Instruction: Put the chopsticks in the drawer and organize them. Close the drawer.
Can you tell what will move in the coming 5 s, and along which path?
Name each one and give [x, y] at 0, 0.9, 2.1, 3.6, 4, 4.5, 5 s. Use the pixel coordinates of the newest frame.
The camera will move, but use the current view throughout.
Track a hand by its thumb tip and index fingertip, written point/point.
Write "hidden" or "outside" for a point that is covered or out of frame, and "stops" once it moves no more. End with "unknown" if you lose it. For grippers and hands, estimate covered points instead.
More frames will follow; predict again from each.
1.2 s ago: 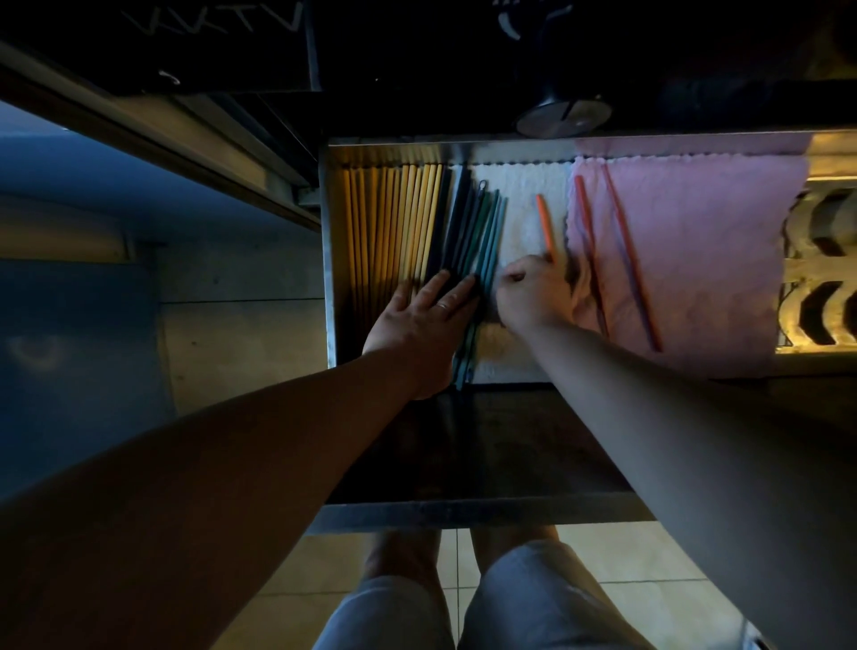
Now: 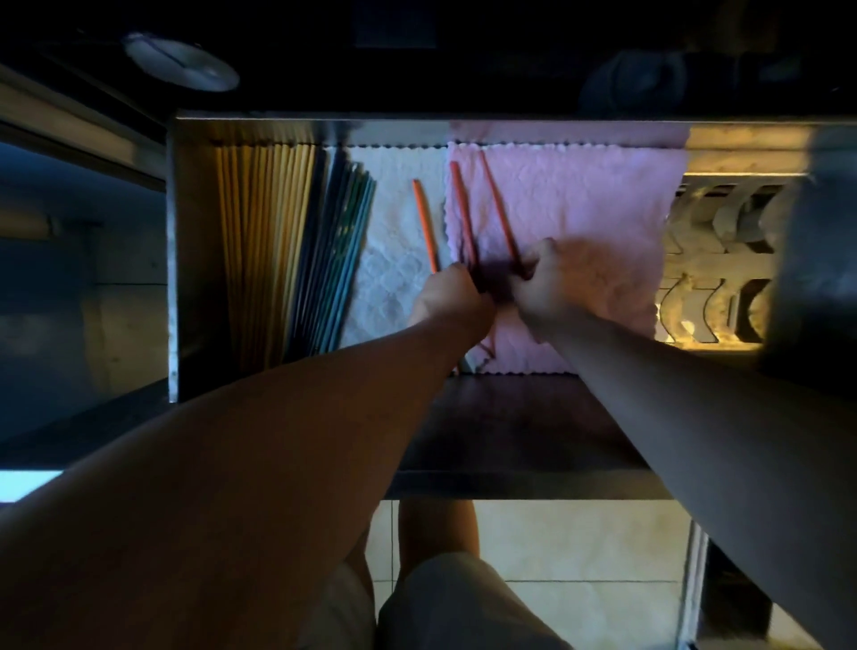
orange chopstick: [434, 264] [434, 264] [400, 292] [374, 264] stops
red chopstick: [473, 259] [359, 281] [349, 255] stops
red chopstick: [513, 248] [400, 267] [357, 253] stops
left hand: [489, 292]/[466, 284] [362, 302]/[354, 303] [350, 326]/[361, 247] [319, 336]/[349, 256] [301, 378]/[310, 305] [367, 601]/[338, 441] [415, 614]/[366, 532]
right hand: [516, 265]/[526, 257] [394, 305]/[393, 302] [399, 266]/[411, 266] [379, 274]/[383, 281] [372, 323]/[396, 309] [495, 585]/[516, 448] [602, 612]/[618, 508]

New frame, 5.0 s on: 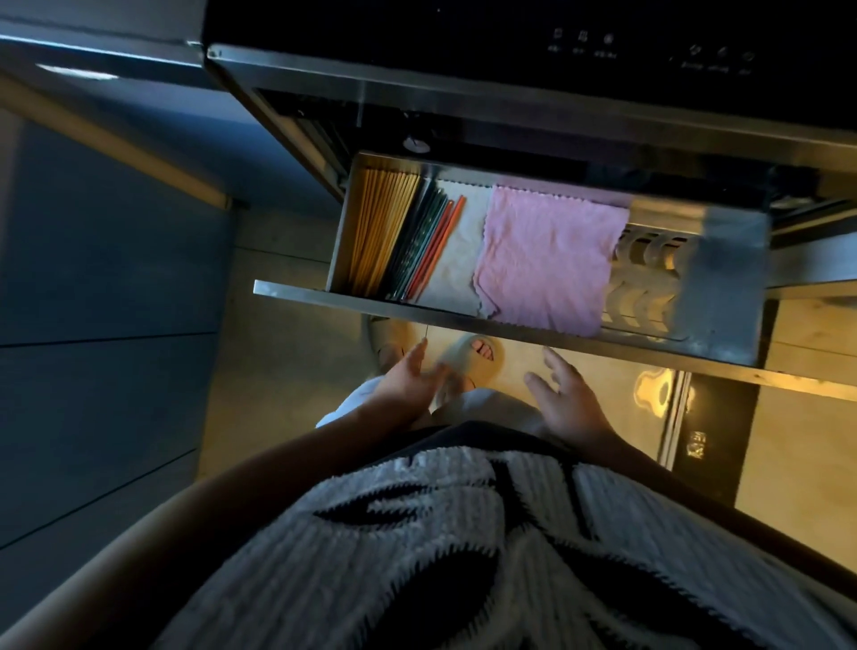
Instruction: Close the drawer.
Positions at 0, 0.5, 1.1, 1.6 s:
stainless steel drawer: [549, 271] [549, 271] [553, 234] [555, 204]
left hand: [448, 361]/[426, 345] [408, 279]/[457, 302] [389, 204]/[450, 229] [396, 151]/[451, 171]
right hand: [524, 373]/[542, 349] [615, 304]/[554, 341] [651, 225]/[567, 255] [655, 162]/[579, 200]

